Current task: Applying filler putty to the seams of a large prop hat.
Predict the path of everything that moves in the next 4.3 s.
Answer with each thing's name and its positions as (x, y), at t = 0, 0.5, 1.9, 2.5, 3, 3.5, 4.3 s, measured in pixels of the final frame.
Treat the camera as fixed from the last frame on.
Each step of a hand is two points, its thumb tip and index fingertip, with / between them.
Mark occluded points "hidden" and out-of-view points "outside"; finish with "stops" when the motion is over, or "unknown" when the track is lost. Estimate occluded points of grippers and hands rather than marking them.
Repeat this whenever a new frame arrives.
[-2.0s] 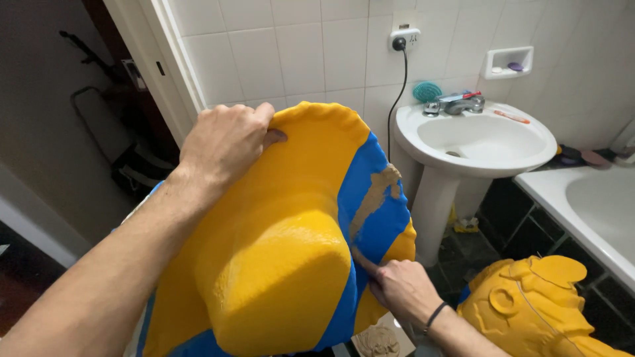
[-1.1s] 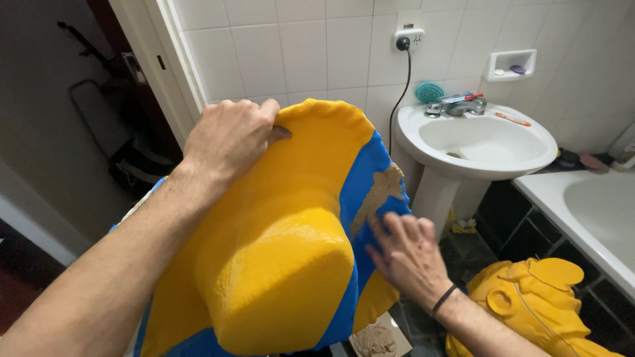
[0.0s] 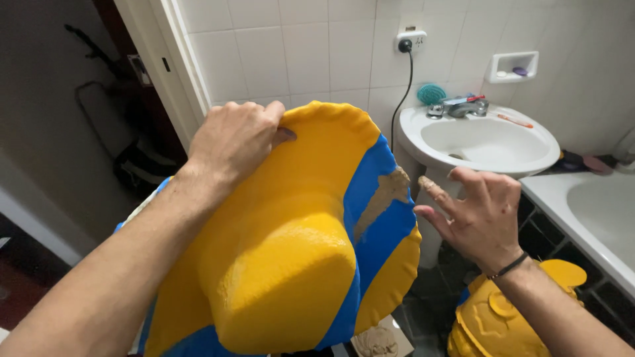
right hand: (416, 217)/(422, 186) (407, 205)/(416, 171) (412, 218)/(417, 196) (387, 244)/(394, 214) (375, 267)/(373, 232) (374, 255)/(374, 213) (380, 257)/(382, 233)

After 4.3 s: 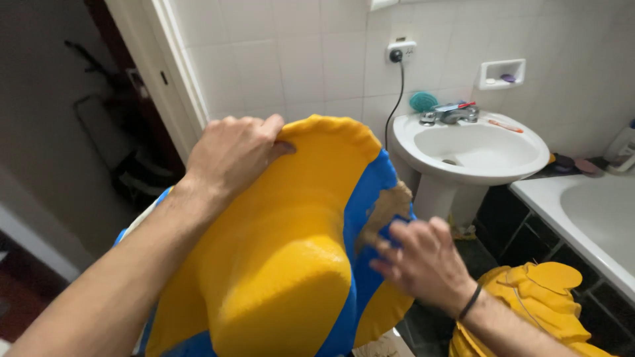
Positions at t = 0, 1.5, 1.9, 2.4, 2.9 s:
large yellow and blue prop hat: (281, 262) (266, 246) (256, 245) (265, 238) (261, 257)
left hand: (293, 148)/(262, 139) (175, 182)/(170, 158) (174, 184)/(168, 163) (193, 174)/(183, 151) (229, 153)/(221, 128)
right hand: (381, 261)/(383, 237) (381, 276)/(378, 248) (360, 266)/(380, 249) (378, 259)/(379, 215) (440, 303)/(440, 282)

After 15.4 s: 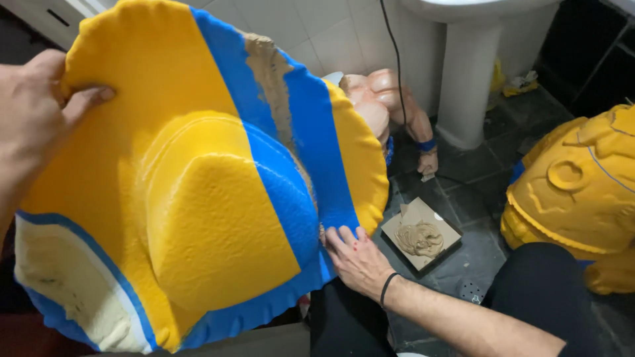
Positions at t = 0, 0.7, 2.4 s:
left hand: (110, 90)/(83, 81) (106, 94)/(61, 83) unknown
right hand: (336, 260)/(326, 235) (330, 252)/(321, 227) (328, 237)/(324, 240)

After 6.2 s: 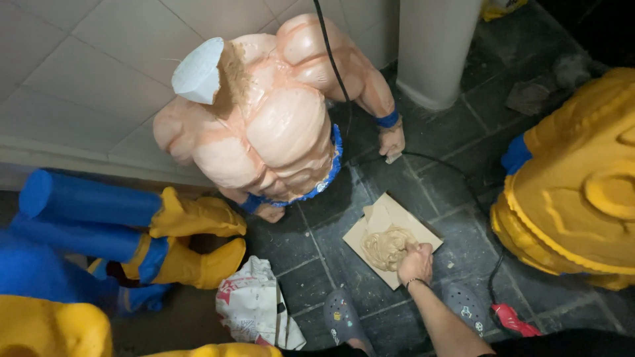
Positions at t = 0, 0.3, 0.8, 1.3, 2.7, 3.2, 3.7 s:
right hand: (404, 258)/(406, 245) (414, 246)/(406, 238) (455, 283)/(453, 250) outside outside outside outside

